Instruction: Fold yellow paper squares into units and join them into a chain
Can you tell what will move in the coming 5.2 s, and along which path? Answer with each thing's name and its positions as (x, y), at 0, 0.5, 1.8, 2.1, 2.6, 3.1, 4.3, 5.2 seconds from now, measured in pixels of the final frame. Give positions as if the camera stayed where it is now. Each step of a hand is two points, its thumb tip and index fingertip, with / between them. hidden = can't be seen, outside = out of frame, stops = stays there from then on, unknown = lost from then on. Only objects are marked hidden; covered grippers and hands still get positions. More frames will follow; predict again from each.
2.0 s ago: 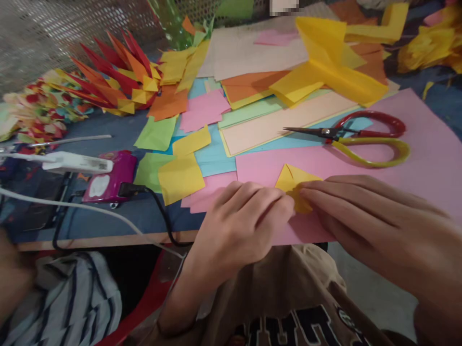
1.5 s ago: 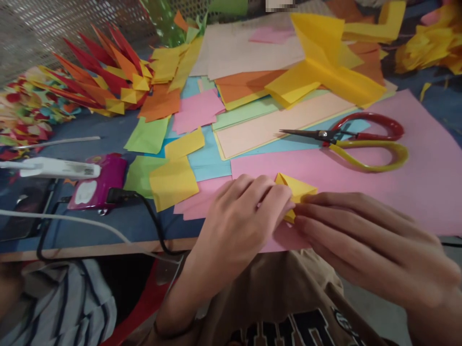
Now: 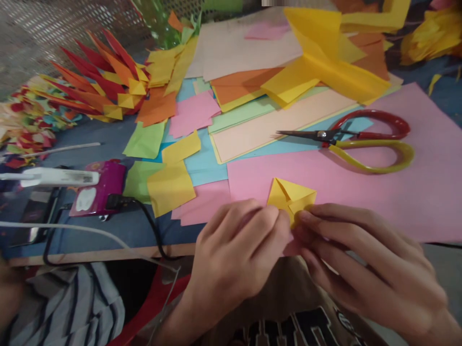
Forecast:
yellow folded paper unit: (292, 199) (289, 201) (284, 219) (285, 227) (287, 226) (286, 226) (274, 231) (272, 228)
left hand: (274, 227)/(286, 216) (271, 234)/(281, 222) (275, 219)/(281, 218) (282, 212)/(283, 216) (284, 201)/(279, 215) (290, 199)/(283, 209) (259, 226)/(276, 223) (267, 205)/(272, 205)
right hand: (306, 243)/(300, 238) (308, 242)/(298, 235) (307, 242)/(293, 232) (343, 226)/(296, 226) (327, 237)/(299, 226) (315, 230)/(301, 223) (289, 268)/(281, 257) (301, 231)/(286, 223)

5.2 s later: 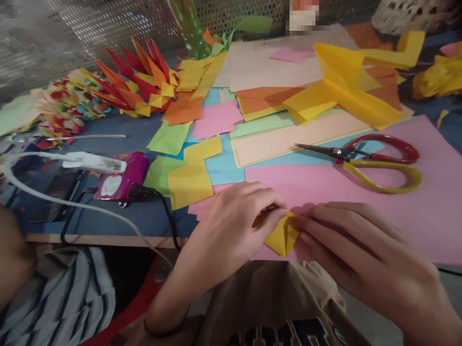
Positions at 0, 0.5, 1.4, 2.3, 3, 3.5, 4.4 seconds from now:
yellow folded paper unit: (283, 233) (283, 233) (279, 229) (282, 213) (285, 217) (289, 222) (288, 222)
left hand: (281, 210)/(285, 211) (281, 212)/(281, 220) (268, 219)/(275, 210) (270, 207)/(280, 195) (280, 209)/(283, 210) (291, 200)/(291, 210) (285, 199)/(292, 203)
right hand: (309, 239)/(297, 229) (310, 237)/(298, 224) (309, 236)/(296, 218) (304, 253)/(300, 248) (303, 243)/(290, 231) (312, 226)/(304, 219) (304, 221)/(293, 218)

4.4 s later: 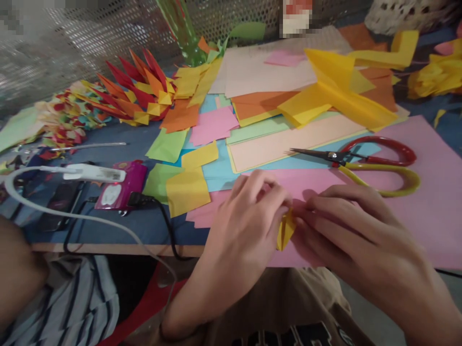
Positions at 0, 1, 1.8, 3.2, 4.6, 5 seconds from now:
yellow folded paper unit: (286, 228) (280, 239) (287, 238) (287, 236) (287, 216) (289, 215)
left hand: (282, 204)/(289, 208) (267, 218)/(276, 212) (278, 216)/(280, 228) (279, 209)/(279, 221) (267, 209)/(278, 195) (275, 213)/(285, 202)
right hand: (303, 226)/(291, 223) (299, 253)/(302, 249) (301, 242)/(293, 236) (298, 241)/(286, 225) (304, 207)/(291, 195) (303, 205)/(285, 204)

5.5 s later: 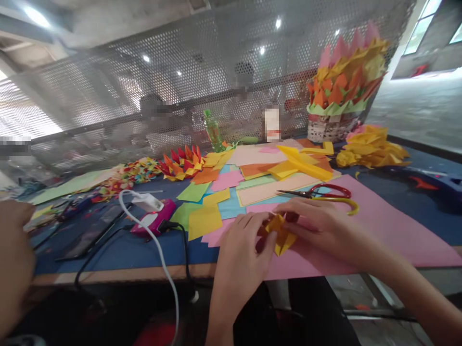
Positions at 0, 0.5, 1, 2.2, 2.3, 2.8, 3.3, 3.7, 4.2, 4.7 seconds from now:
yellow folded paper unit: (279, 233) (278, 232) (277, 235) (279, 243) (279, 243) (281, 243) (279, 243) (277, 236) (280, 241) (276, 241)
left hand: (269, 232)/(273, 221) (272, 234)/(274, 225) (275, 238)/(275, 232) (270, 253)/(283, 246) (270, 253)/(282, 246) (271, 251)/(277, 250) (275, 249)/(276, 246) (277, 243)/(276, 245) (271, 236)/(269, 243) (274, 237)/(275, 238)
right hand: (285, 220)/(273, 215) (286, 231)/(282, 221) (295, 225)/(288, 229) (304, 253)/(288, 249) (304, 253)/(288, 249) (306, 257)/(290, 247) (299, 251)/(289, 249) (291, 243)/(283, 241) (294, 252)/(288, 238) (289, 239)/(277, 229)

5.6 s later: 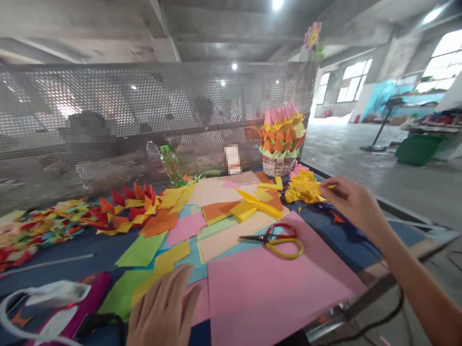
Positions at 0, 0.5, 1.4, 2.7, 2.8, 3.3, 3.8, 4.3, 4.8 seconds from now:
yellow folded paper unit: hidden hidden (243, 265) (225, 276) (223, 276) (208, 283) (206, 275) (206, 275) (201, 284)
yellow folded paper unit: hidden hidden hidden (255, 265) (250, 282) (257, 274) (247, 281) (227, 300) (180, 311)
left hand: (192, 292)/(192, 271) (215, 279)/(218, 254) (231, 271)/(235, 266) (223, 281)/(226, 273) (223, 279)/(225, 273) (218, 286)/(219, 264) (245, 293)/(243, 285) (219, 305)/(214, 289) (178, 314)/(176, 301)
right hand: (319, 192)/(318, 188) (305, 184)/(302, 181) (324, 198)/(323, 192) (263, 254)/(266, 261) (258, 259)/(261, 264) (273, 267)/(272, 261) (265, 286)/(259, 272) (251, 293)/(245, 284) (217, 284)/(210, 282)

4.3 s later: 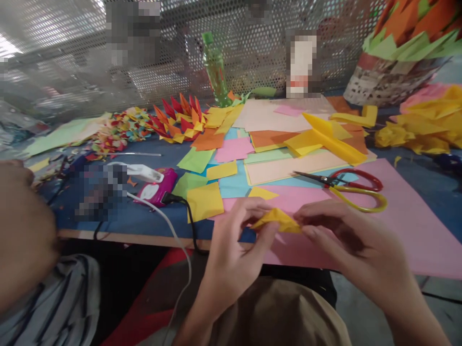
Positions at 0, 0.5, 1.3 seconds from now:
yellow folded paper unit: (262, 194) (253, 200) (331, 210)
yellow folded paper unit: (278, 221) (231, 212) (285, 218)
left hand: (270, 222)/(267, 208) (229, 214)/(227, 205) (279, 221)/(287, 217)
right hand: (307, 225)/(302, 215) (265, 204)/(257, 201) (342, 204)/(327, 200)

